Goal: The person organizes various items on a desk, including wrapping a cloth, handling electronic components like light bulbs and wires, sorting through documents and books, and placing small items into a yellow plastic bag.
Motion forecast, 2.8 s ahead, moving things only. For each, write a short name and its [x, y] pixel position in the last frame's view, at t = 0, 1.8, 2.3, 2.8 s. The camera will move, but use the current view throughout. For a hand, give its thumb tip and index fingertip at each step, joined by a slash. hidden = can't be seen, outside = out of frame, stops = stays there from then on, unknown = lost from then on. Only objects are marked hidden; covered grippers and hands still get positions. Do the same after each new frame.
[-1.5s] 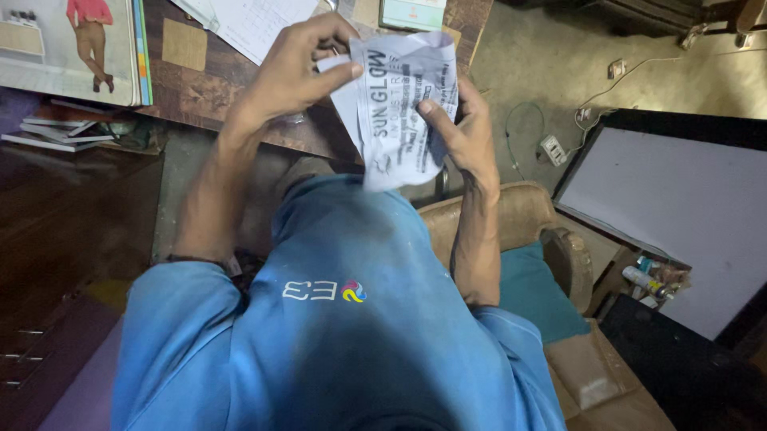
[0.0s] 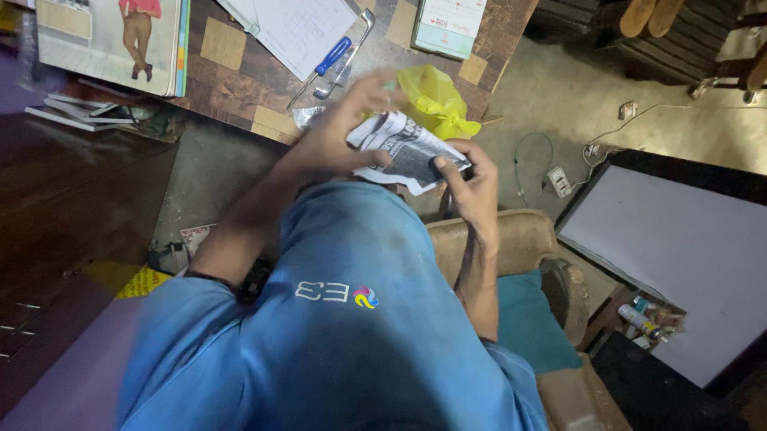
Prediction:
folded black-and-white printed paper: [407, 152] [433, 127] [416, 113] [435, 140]
orange booklet: hidden hidden [340, 33] outside
right hand: [439, 160]/[443, 148] [457, 134]/[460, 128] [440, 118]/[444, 113] [456, 138]/[460, 129]

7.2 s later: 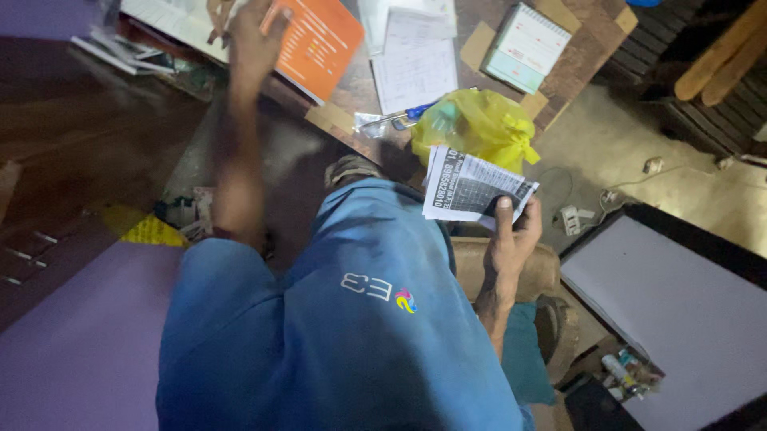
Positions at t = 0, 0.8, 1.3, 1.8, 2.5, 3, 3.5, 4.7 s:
folded black-and-white printed paper: [476, 189] [461, 200] [454, 244] [393, 172] [325, 116] [271, 72] [271, 72] hidden
orange booklet: [314, 42] [327, 21] stops
spiral desk calendar: [526, 48] [526, 48] hidden hidden [304, 39] [296, 40] [296, 40] hidden
stack of white documents: [413, 60] [413, 60] [413, 60] [413, 60] [393, 54] [396, 53] [426, 56] [392, 107]
loose white paper slip: [417, 34] [417, 34] [417, 34] [417, 34] [417, 34] [417, 34] [421, 60] [311, 44]
left hand: [292, 5]/outside [469, 63]/[459, 26] unknown
right hand: [504, 200]/[508, 192] [495, 210]/[504, 198] [493, 247]/[497, 238] [418, 146]/[431, 133] [424, 12]/outside [425, 49]/[441, 38] [457, 77]/[464, 68] [433, 72]/[431, 69]

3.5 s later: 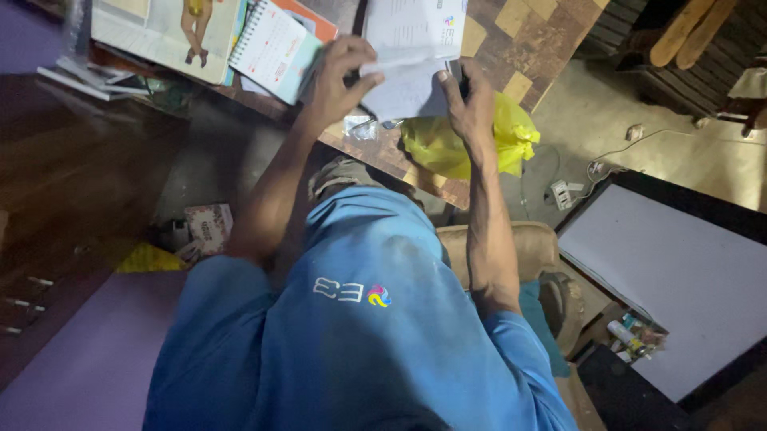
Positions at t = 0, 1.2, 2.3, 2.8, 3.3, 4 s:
spiral desk calendar: [277, 50] hidden [298, 49] hidden hidden [234, 47]
stack of white documents: [413, 57] [387, 111] [378, 110] [332, 93] [328, 85] [304, 48]
loose white paper slip: [405, 60] [292, 55] hidden hidden hidden hidden
left hand: [378, 68]/[370, 49] [280, 23]/outside [329, 66]/[271, 6] unknown
right hand: [443, 73]/[449, 62] [418, 70]/[415, 67] [394, 83]/[383, 72] [348, 59]/[315, 54] [348, 53]/[334, 43] [322, 11]/[316, 0]

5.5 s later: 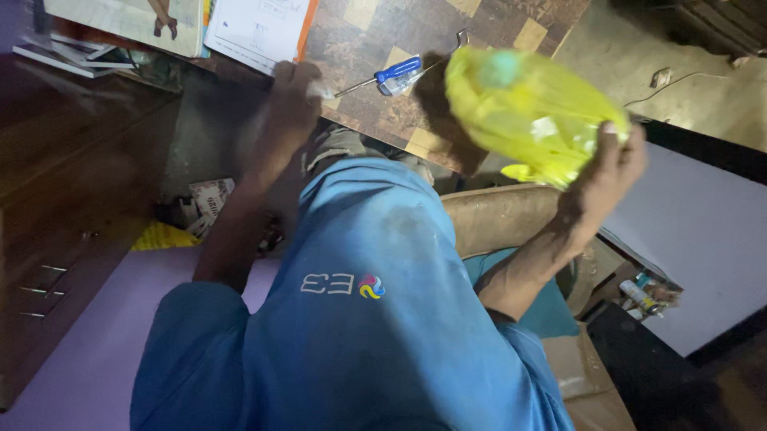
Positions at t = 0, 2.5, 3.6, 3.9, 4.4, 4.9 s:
yellow plastic bag: [533, 114] outside stops
blue-handled screwdriver: [386, 74] [386, 74] [338, 6] [342, 14] stops
metal L-shaped socket wrench: [429, 67] [437, 62] [410, 94] [361, 48] [344, 56] [344, 56]
left hand: [315, 93]/[314, 76] outside [321, 43]/[320, 20] [324, 84]/[316, 70] [420, 89]/[420, 52] [512, 107]/[515, 94]
right hand: [605, 126]/[599, 124] [438, 98]/[438, 62] [413, 120]/[412, 117] [350, 65]/[361, 67] [474, 141]/[478, 130] [511, 211]/[505, 209]

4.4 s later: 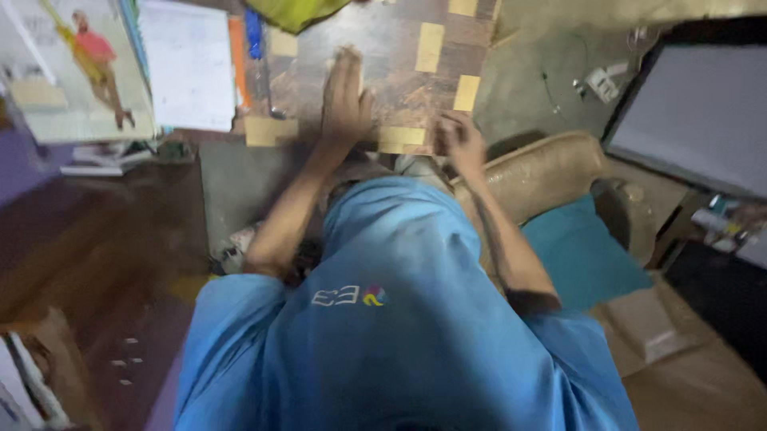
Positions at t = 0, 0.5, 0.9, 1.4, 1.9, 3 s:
left hand: [366, 86]/[352, 52] [472, 69]/[472, 54] [439, 9]/[412, 10] [421, 38]/[399, 36] [416, 46]/[401, 50] [565, 36]/[555, 45]
right hand: [440, 118]/[443, 105] [518, 174]/[513, 174] [563, 149]/[554, 149] [657, 16]/[645, 18] outside [420, 139]/[406, 132]

